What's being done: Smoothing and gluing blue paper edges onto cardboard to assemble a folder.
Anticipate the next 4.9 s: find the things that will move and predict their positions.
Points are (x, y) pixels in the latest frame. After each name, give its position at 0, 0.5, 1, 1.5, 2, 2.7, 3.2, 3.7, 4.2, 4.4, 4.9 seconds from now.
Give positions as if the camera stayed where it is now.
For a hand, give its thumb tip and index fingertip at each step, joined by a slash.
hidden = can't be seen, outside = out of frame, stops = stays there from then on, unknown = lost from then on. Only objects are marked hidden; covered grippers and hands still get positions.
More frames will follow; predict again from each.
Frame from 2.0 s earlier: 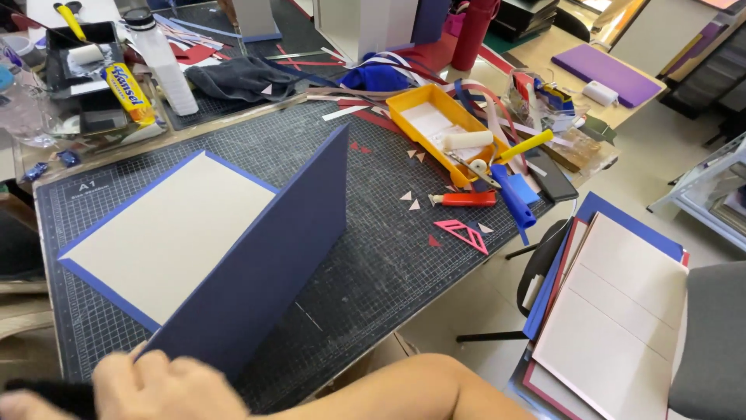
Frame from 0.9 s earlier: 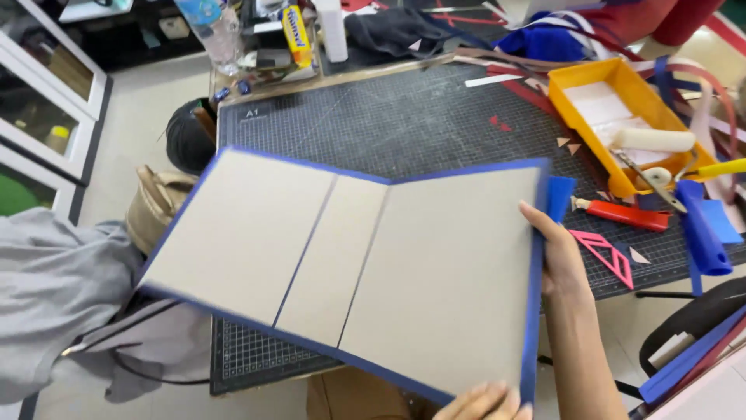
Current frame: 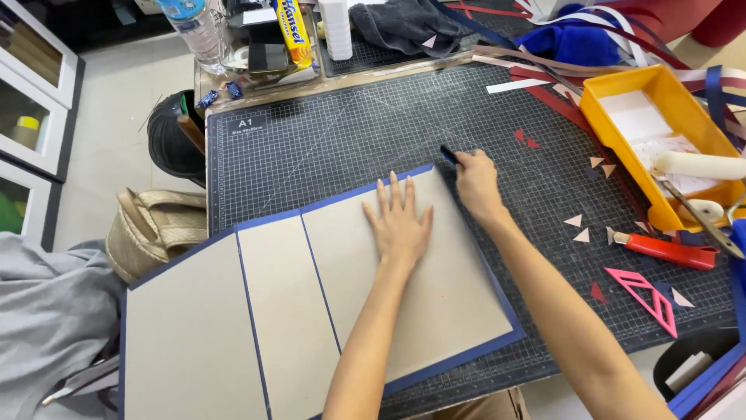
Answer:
blue squeegee with black felt edge: (452, 157) (413, 176) (433, 221) (444, 281) (465, 331) (506, 291) (511, 313) (491, 291) (440, 160) (437, 161) (433, 142)
left hand: (431, 206)/(410, 181) (405, 209)/(405, 182) (401, 205)/(395, 183) (417, 208)/(400, 186) stops
right hand: (458, 165)/(451, 158) (416, 189)/(414, 177) (441, 231)/(435, 223) (462, 290)/(449, 283) (490, 340)/(472, 329) (506, 300)/(502, 282) (509, 309)/(507, 293) (492, 290)/(491, 274) (440, 162)/(445, 148) (435, 166)/(439, 153) (425, 147)/(428, 136)

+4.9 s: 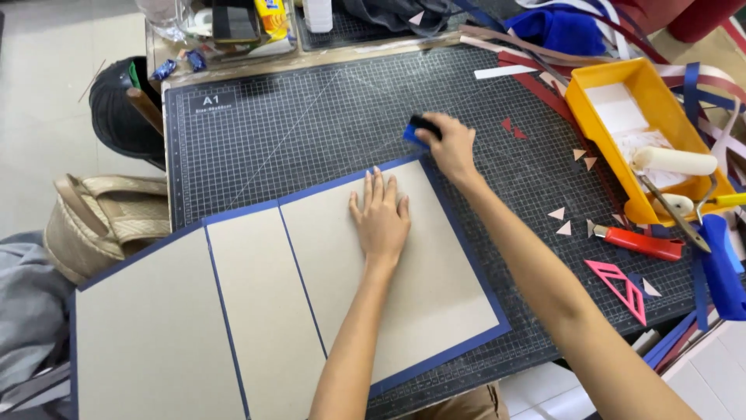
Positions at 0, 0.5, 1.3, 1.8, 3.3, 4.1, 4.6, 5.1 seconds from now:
blue-edged cardboard folder cover: (268, 309) (268, 309) (268, 309) (268, 309) (268, 309) (268, 309) (268, 309) (262, 326)
blue squeegee with black felt edge: (420, 131) (417, 152) (465, 268) (476, 279) (418, 148) (527, 307) (561, 301) (566, 311)
left hand: (405, 198)/(393, 178) (404, 199)/(393, 178) (404, 200)/(392, 179) (404, 199)/(392, 179) (407, 199)/(395, 179) (403, 201)/(395, 181) (365, 342)/(359, 306) outside/(358, 358)
right hand: (412, 136)/(415, 124) (417, 157)/(419, 141) (466, 270)/(465, 253) (475, 280)/(473, 263) (417, 143)/(423, 131) (524, 312)/(519, 290) (560, 310)/(575, 286) (494, 355)/(497, 330)

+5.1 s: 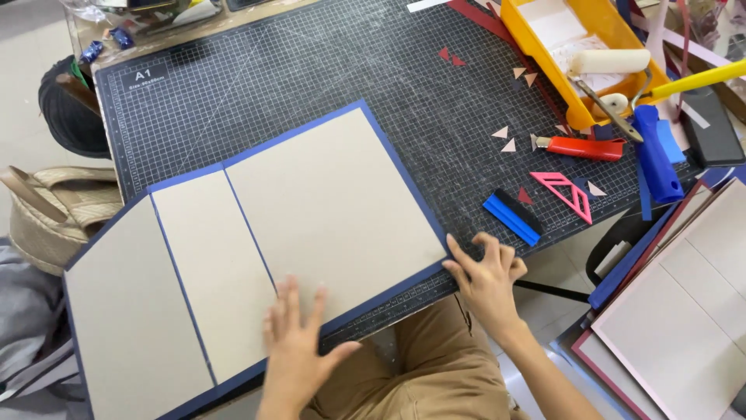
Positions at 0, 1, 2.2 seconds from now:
blue-edged cardboard folder cover: (219, 268) (224, 285) (224, 285)
left hand: (357, 343)/(316, 285) (361, 345)/(360, 313) (360, 346)/(359, 312)
right hand: (447, 266)/(447, 243) (475, 289)/(462, 298) (471, 292)/(461, 298)

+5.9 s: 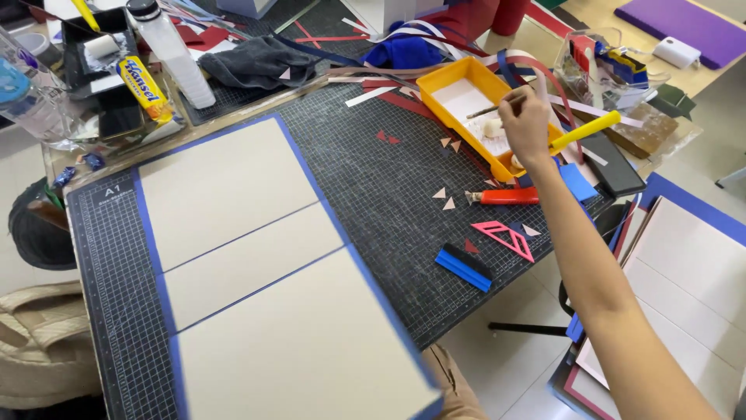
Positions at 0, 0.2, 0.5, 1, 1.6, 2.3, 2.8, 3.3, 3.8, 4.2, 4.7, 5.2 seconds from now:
blue-edged cardboard folder cover: hidden (263, 258) (263, 258) (285, 264) (294, 247) (290, 250) (292, 256) (298, 251) stops
wooden-handled glue brush: (499, 106) (495, 117) (490, 113) (506, 132) outside outside (526, 406) outside outside outside outside outside
right hand: (501, 106)/(501, 102) (487, 114)/(492, 111) (486, 108)/(491, 105) (492, 129)/(493, 134) outside outside (491, 378)/(493, 389) outside outside (485, 408)/(486, 413) outside outside

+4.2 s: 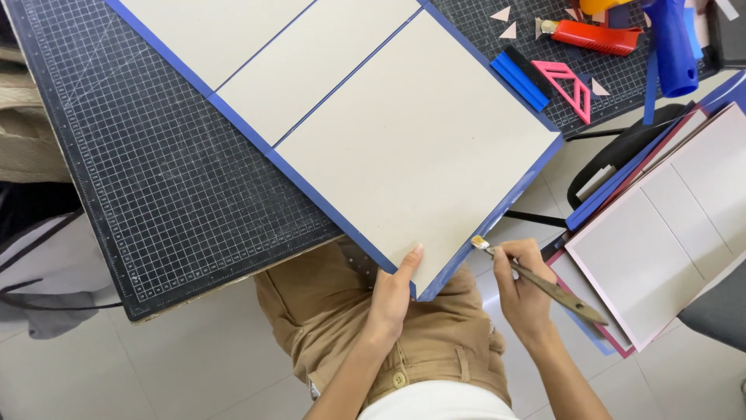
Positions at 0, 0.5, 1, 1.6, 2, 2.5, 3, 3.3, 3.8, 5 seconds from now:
blue-edged cardboard folder cover: (312, 54) (318, 53) (311, 50) (299, 58) stops
wooden-handled glue brush: (541, 283) (508, 320) (531, 273) (487, 298) (609, 232) (581, 225) (599, 236) (604, 232) (579, 224) (562, 235)
left hand: (422, 238)/(417, 241) (421, 246)/(413, 230) (405, 251)/(399, 238) (377, 264)/(377, 259) (368, 267)/(373, 267) (369, 264)/(370, 264) (368, 266)/(371, 268) (369, 264)/(365, 257) (371, 264)/(373, 264) (369, 265)/(372, 265)
right hand: (492, 255)/(492, 260) (469, 291)/(466, 292) (479, 266)/(476, 275) (446, 282)/(444, 291) (567, 202)/(557, 209) (560, 197)/(555, 197) (575, 200)/(569, 202) (575, 197)/(566, 202) (552, 195)/(544, 197) (530, 210)/(522, 215)

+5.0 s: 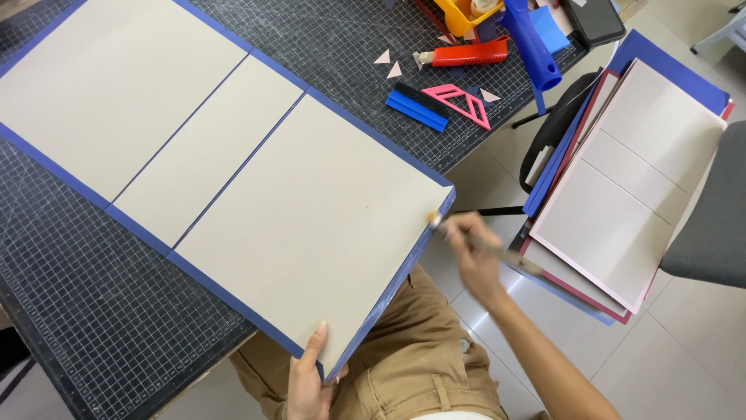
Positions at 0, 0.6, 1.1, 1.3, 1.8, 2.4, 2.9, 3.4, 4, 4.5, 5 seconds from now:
blue-edged cardboard folder cover: (211, 149) (211, 150) (211, 149) (210, 148) (213, 148) (220, 141) (222, 142) (220, 138) (190, 148) (184, 159) (184, 159)
wooden-handled glue brush: (485, 245) (509, 232) (515, 214) (487, 234) (468, 276) (470, 282) (464, 304) (487, 230) (529, 82) (472, 15) (472, 15)
left hand: (323, 324)/(331, 320) (322, 324)/(329, 321) (321, 323)/(327, 317) (321, 323)/(330, 318) (325, 320)/(333, 312) (337, 303)/(336, 287) (342, 299)/(339, 282) (338, 304)/(337, 290) (260, 341)/(258, 345) (216, 366)/(209, 388) (387, 254)/(364, 212)
right hand: (450, 230)/(446, 236) (478, 210)/(474, 219) (481, 197)/(477, 205) (458, 230)/(459, 241) (428, 269)/(431, 283) (433, 266)/(431, 275) (433, 286)/(430, 294) (458, 223)/(454, 232) (485, 61)/(487, 63) (463, 161)/(450, 167) (425, 248)/(418, 251)

